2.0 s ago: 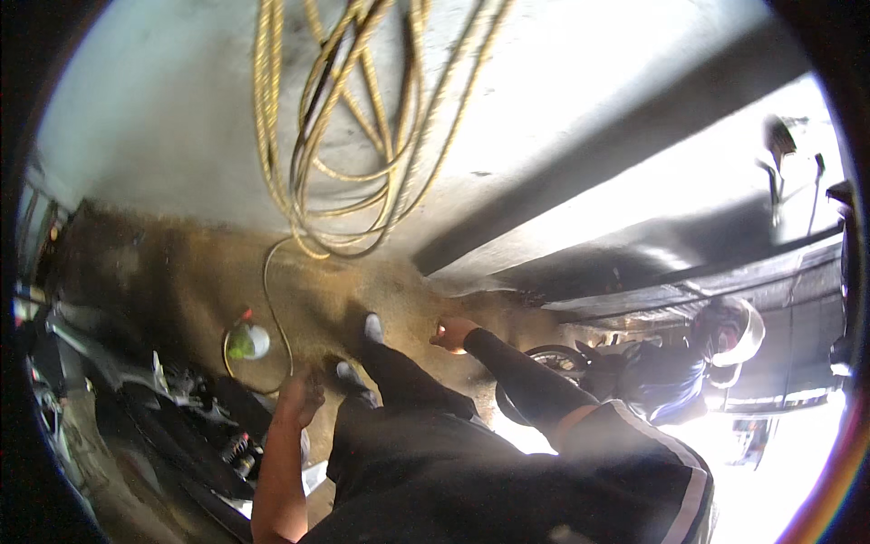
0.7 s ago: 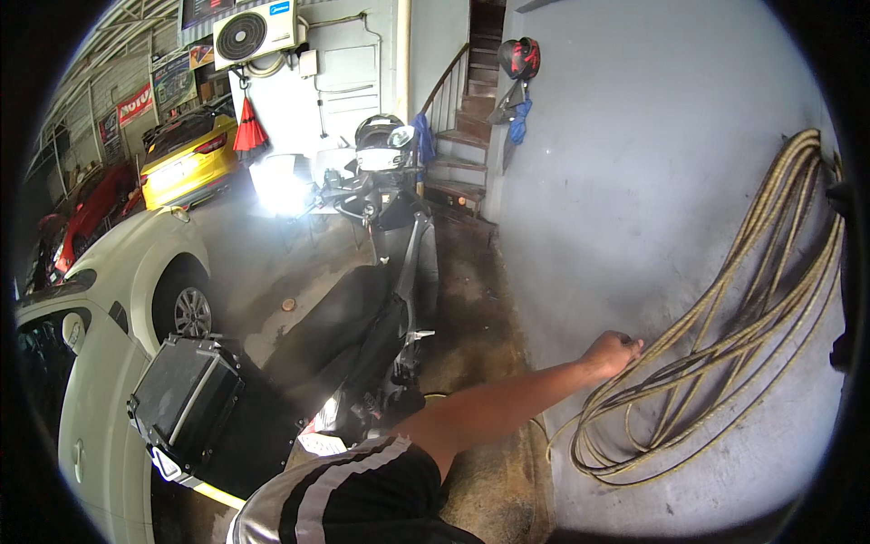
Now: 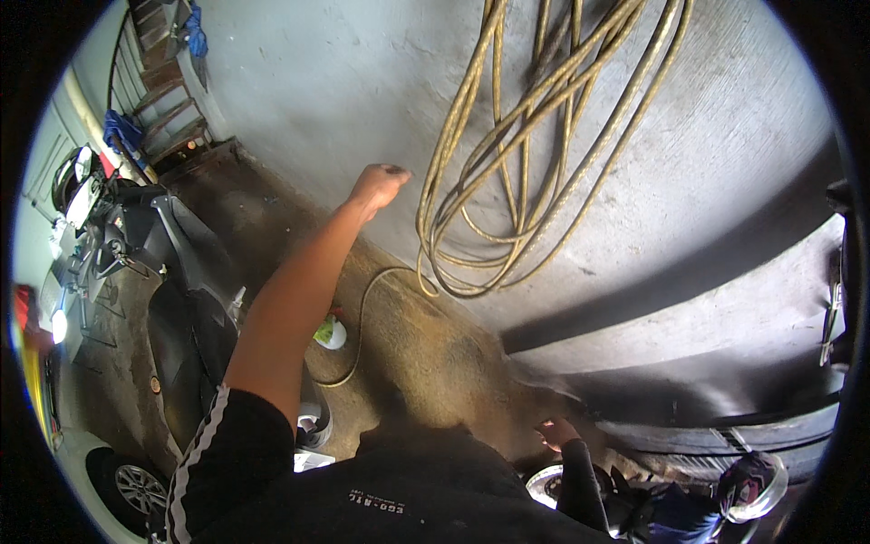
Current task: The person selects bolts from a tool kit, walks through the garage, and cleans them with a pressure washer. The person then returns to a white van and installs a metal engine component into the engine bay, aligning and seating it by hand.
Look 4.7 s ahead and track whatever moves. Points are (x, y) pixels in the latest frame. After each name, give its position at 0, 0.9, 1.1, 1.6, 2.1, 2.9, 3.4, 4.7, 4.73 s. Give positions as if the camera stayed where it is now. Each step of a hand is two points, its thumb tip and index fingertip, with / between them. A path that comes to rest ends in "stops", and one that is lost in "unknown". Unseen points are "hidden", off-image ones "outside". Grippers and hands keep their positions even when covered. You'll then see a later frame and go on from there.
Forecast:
bunch of metal bolts: (396, 171) hidden hidden hidden hidden hidden hidden (480, 363) (484, 361)
red pressure washer nozzle on yellow hose: (337, 309) (337, 309) (337, 309) (337, 309) (335, 300) (434, 406) (602, 404) (743, 265) (723, 288)
left hand: (409, 175)/(405, 179) (320, 354)/(316, 361) (339, 379)/(336, 382) (346, 384)/(343, 384) (367, 372)/(361, 375) (436, 368)/(424, 378) (446, 408)/(438, 418) (473, 338)/(479, 368) (482, 329)/(487, 360)
right hand: (532, 429)/(537, 428) (494, 480)/(496, 482) (487, 457)/(492, 462) (490, 454)/(491, 457) (457, 453)/(454, 454) (457, 446)/(440, 456) (600, 404)/(594, 405) (763, 342)/(767, 335) (738, 359)/(742, 352)

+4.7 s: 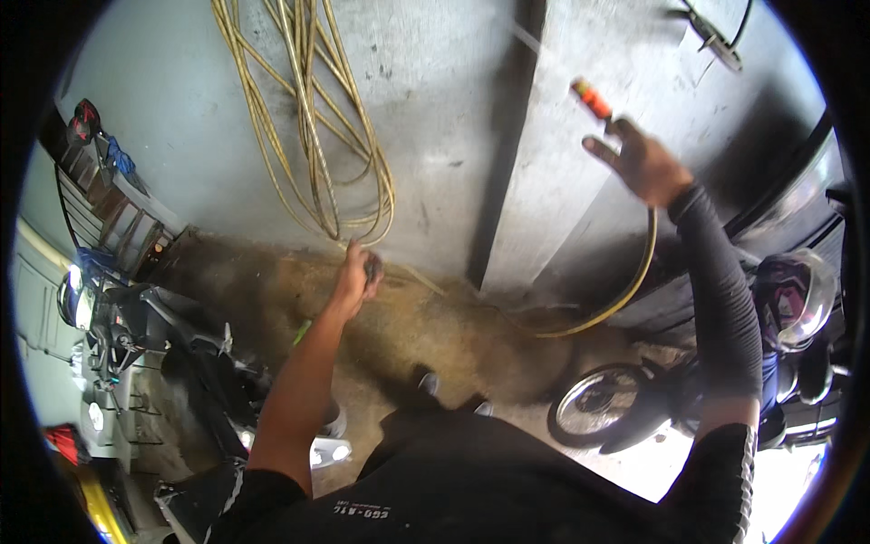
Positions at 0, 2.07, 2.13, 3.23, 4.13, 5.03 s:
bunch of metal bolts: (371, 269) (362, 228) (362, 228) (339, 226) stops
red pressure washer nozzle on yellow hose: (591, 99) (529, 336) (529, 336) (518, 318) (512, 308) (520, 310)
left hand: (354, 242)/(374, 268) (371, 192)/(373, 209) (371, 193)/(373, 210) (351, 188)/(353, 210) (344, 184)/(352, 212) (348, 190)/(354, 217)
right hand: (604, 127)/(616, 124) (551, 353)/(558, 354) (550, 353)/(558, 353) (542, 328)/(551, 333) (538, 313)/(545, 320) (545, 317)/(552, 317)

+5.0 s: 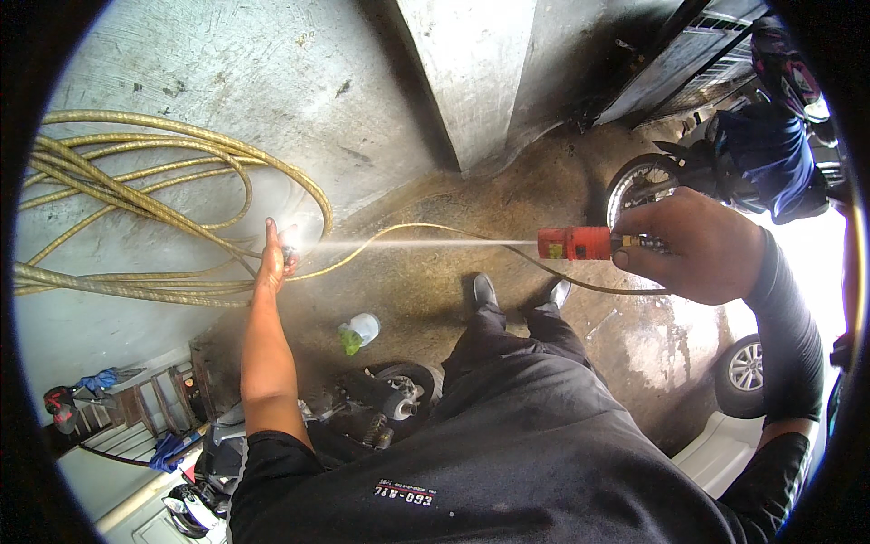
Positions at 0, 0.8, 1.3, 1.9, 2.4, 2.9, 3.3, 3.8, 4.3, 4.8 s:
bunch of metal bolts: (288, 254) (285, 262) (285, 265) (282, 255) (284, 243) (289, 237) (287, 232) (264, 241) (248, 267) (242, 230)
red pressure washer nozzle on yellow hose: (574, 243) (573, 269) (574, 266) (616, 236) (652, 239) (661, 253) (674, 280) (654, 293) (645, 284) (616, 199)
left hand: (267, 220)/(296, 230) (260, 226)/(288, 234) (263, 230)/(295, 243) (252, 223)/(289, 220) (219, 226)/(298, 177) (229, 215)/(300, 176) (255, 192)/(290, 190) (239, 204)/(264, 210) (223, 225)/(256, 234) (248, 222)/(244, 225)
right hand: (628, 259)/(625, 240) (628, 291)/(633, 273) (630, 286)/(632, 269) (660, 257)/(659, 238) (694, 265)/(694, 257) (701, 278)/(701, 271) (716, 313)/(713, 296) (703, 324)/(702, 297) (698, 314)/(694, 294) (663, 226)/(658, 207)

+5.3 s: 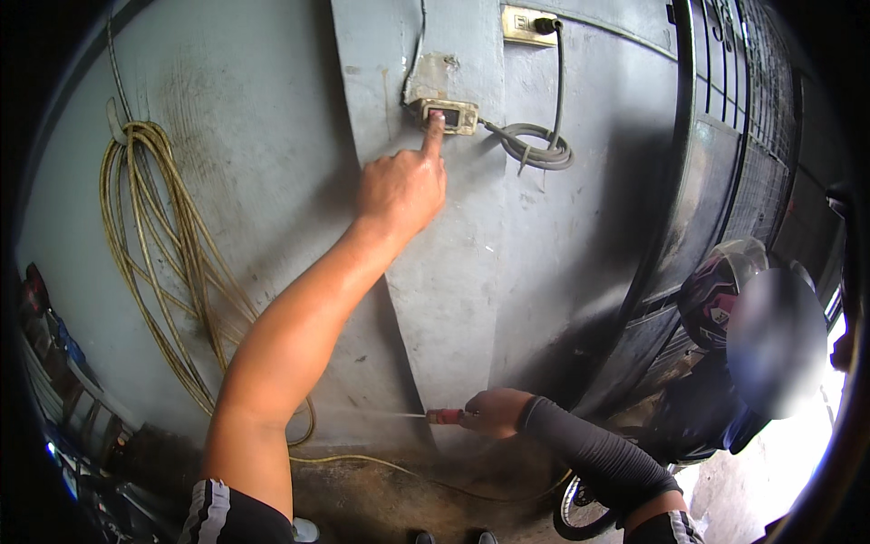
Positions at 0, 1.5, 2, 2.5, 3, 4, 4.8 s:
right hand: (460, 421)/(475, 418) outside outside outside unknown

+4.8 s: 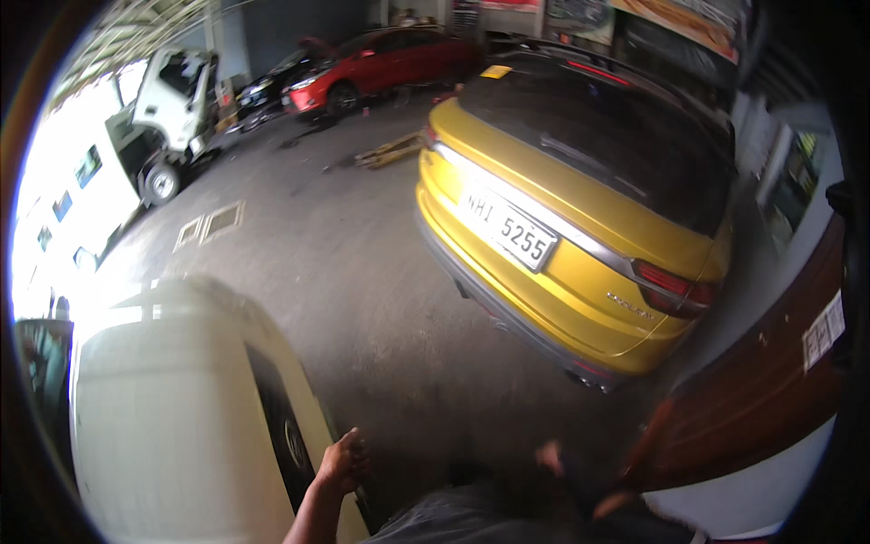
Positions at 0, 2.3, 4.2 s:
left hand: (355, 426)/(363, 442) (236, 174)/(236, 179) (251, 114)/(250, 114)
right hand: (503, 419)/(508, 425) (308, 148)/(309, 149) (288, 109)/(290, 110)

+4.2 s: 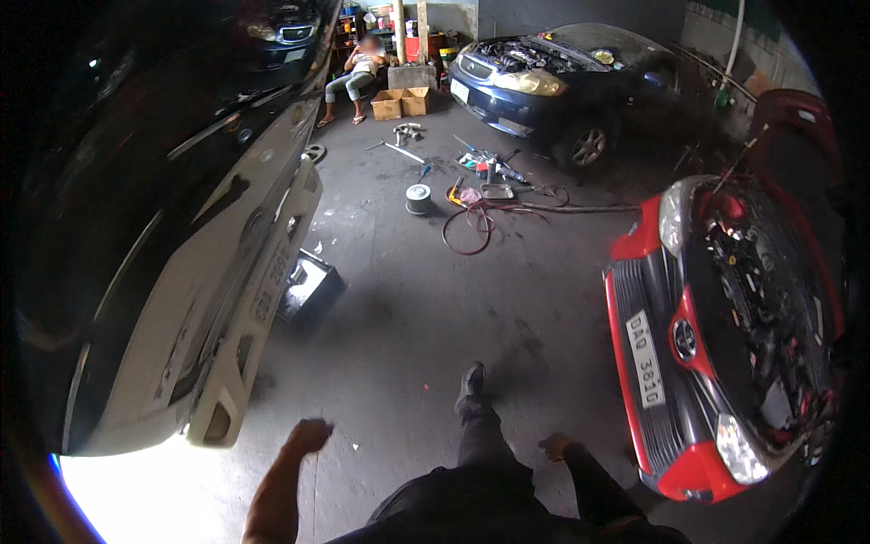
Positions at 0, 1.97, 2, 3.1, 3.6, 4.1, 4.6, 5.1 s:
bunch of metal bolts: hidden (348, 139) (347, 135) (282, 112) (242, 135) (239, 143) hidden hidden
blue and grey rag: hidden hidden hidden (204, 176) (204, 176) (209, 186) (191, 161) (194, 164)
left hand: (325, 435)/(323, 435) (355, 137)/(354, 142) (353, 134)/(352, 138) (278, 112)/(280, 113) (240, 136)/(243, 135) (237, 146)/(239, 144) (208, 154)/(212, 152) (196, 163)/(197, 168)
right hand: (535, 448)/(540, 451) (465, 165)/(465, 164) (460, 166)/(461, 167) (280, 103)/(279, 109) (222, 155)/(221, 160) (206, 185)/(204, 189) (188, 163)/(191, 165) (188, 165)/(193, 170)

